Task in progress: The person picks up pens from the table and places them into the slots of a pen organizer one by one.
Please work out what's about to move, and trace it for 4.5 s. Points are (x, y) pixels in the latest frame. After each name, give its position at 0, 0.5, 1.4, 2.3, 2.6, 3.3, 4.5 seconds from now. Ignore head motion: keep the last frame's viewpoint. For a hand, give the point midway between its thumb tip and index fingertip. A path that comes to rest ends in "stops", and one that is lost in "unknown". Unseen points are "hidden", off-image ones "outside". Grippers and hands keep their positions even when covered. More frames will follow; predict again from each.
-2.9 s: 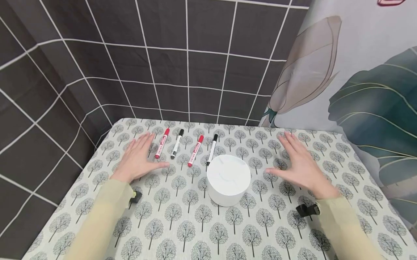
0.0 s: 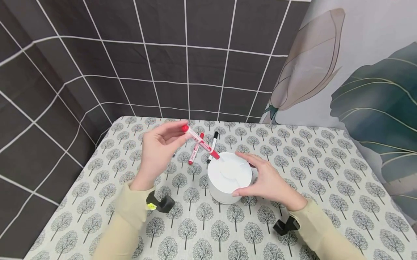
red marker: (201, 142) (212, 153) (213, 174) stops
red marker: (195, 150) (195, 150) (195, 150) (195, 150) (196, 147) (194, 145) (189, 133)
left hand: (191, 129) (209, 140) (196, 137) (197, 156) (197, 157) (192, 155) (177, 124)

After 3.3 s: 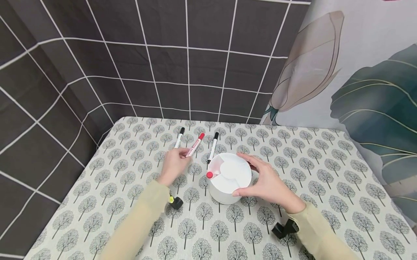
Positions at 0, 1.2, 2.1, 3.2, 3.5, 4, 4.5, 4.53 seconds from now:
red marker: (195, 145) (189, 133) (211, 158) (238, 157) stops
left hand: (193, 155) (177, 125) (207, 145) (186, 137) (182, 137) (179, 147) (177, 151) (177, 150)

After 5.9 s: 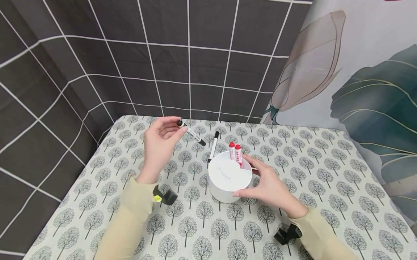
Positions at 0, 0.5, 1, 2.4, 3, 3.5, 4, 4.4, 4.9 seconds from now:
black-capped white marker: (192, 133) (209, 137) (222, 147) (226, 151) stops
black-capped white marker: (214, 147) (214, 147) hidden (214, 145) (214, 144) (207, 141) (193, 130) (200, 134) (212, 149)
left hand: (185, 123) (204, 126) (224, 139) (216, 149) (213, 153) (200, 137) (185, 119) (193, 120) (209, 134)

